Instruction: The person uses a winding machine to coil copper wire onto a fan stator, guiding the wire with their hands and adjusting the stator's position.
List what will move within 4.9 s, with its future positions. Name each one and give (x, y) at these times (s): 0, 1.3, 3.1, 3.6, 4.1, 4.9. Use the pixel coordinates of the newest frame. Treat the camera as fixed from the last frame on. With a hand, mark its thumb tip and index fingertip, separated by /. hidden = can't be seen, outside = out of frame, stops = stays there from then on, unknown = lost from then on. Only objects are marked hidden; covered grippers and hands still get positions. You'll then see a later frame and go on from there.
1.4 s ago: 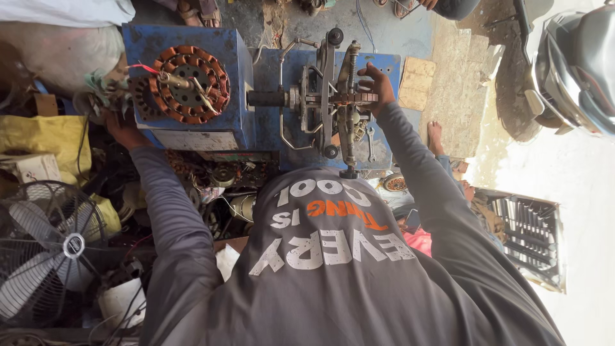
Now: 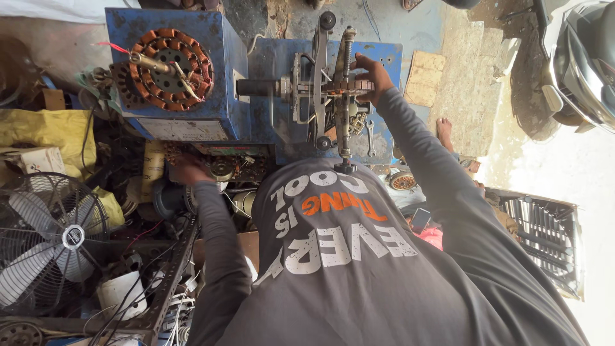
fan stator with partly wound copper coils: (350, 87) (348, 90) (329, 99) (344, 96) stops
left hand: (173, 154)/(179, 146) (114, 93)/(129, 83) unknown
right hand: (360, 56)/(352, 67) (349, 59)/(346, 60) (336, 71)/(325, 73) (347, 64)/(345, 65) stops

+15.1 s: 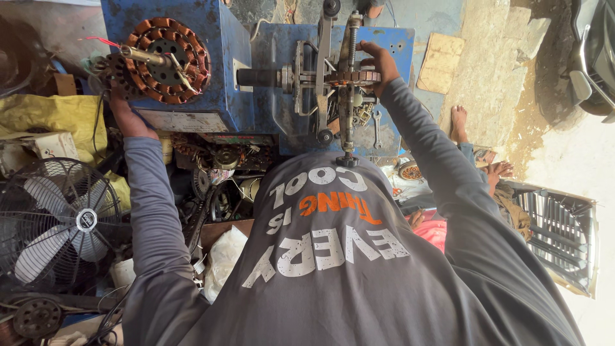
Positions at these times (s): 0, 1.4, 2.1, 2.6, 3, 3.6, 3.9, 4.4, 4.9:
fan stator with partly wound copper coils: (353, 78) (376, 78) (374, 82) stops
left hand: (112, 86)/(119, 72) (406, 63)/(409, 59) (344, 75)/(347, 79) (359, 100)/(356, 88) (365, 112)/(366, 87) (351, 116)/(365, 98) (353, 116)/(362, 100) (336, 85)/(334, 89) (347, 99)/(348, 100)
right hand: (366, 41)/(357, 47) (371, 88)/(382, 75) (391, 84)/(390, 72) (391, 82)/(395, 66) (385, 89)/(393, 78) (368, 107)/(363, 90) (364, 99)/(363, 90) (361, 95)/(364, 91) (366, 97)/(367, 92)

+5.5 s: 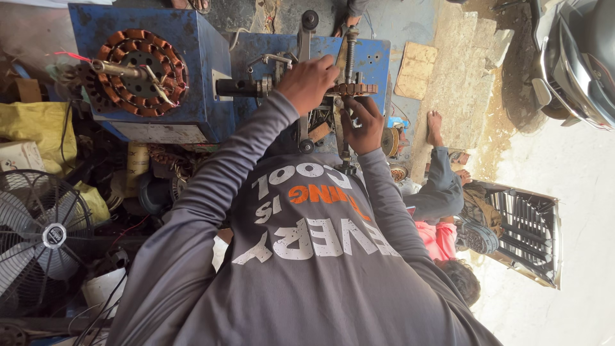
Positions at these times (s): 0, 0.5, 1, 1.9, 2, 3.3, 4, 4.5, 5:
fan stator with partly wound copper coils: (353, 89) (352, 87) (347, 90) (349, 87) (350, 85) (324, 95) (336, 88) stops
left hand: (333, 80)/(331, 71) (340, 62)/(336, 60) (336, 44)/(330, 45) (324, 31)/(321, 33) (323, 30)/(318, 34) unknown
right hand: (343, 110)/(345, 98) (342, 111)/(344, 96) (359, 103)/(363, 97) (356, 85)/(357, 80) (352, 86)/(355, 80) (338, 88)/(324, 88) (359, 52)/(345, 46) (363, 48)/(343, 58) (348, 60)/(341, 60)

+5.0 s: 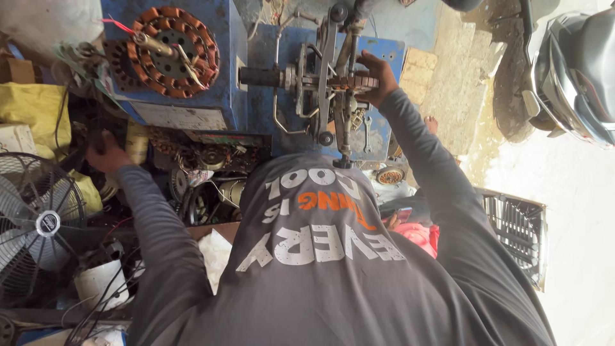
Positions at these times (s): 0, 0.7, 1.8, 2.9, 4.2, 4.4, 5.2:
left hand: (103, 123)/(83, 135) (250, 143)/(261, 144) (121, 133)/(122, 124) (97, 75)/(107, 57) stops
right hand: (367, 58)/(357, 59) (354, 51)/(350, 54) stops

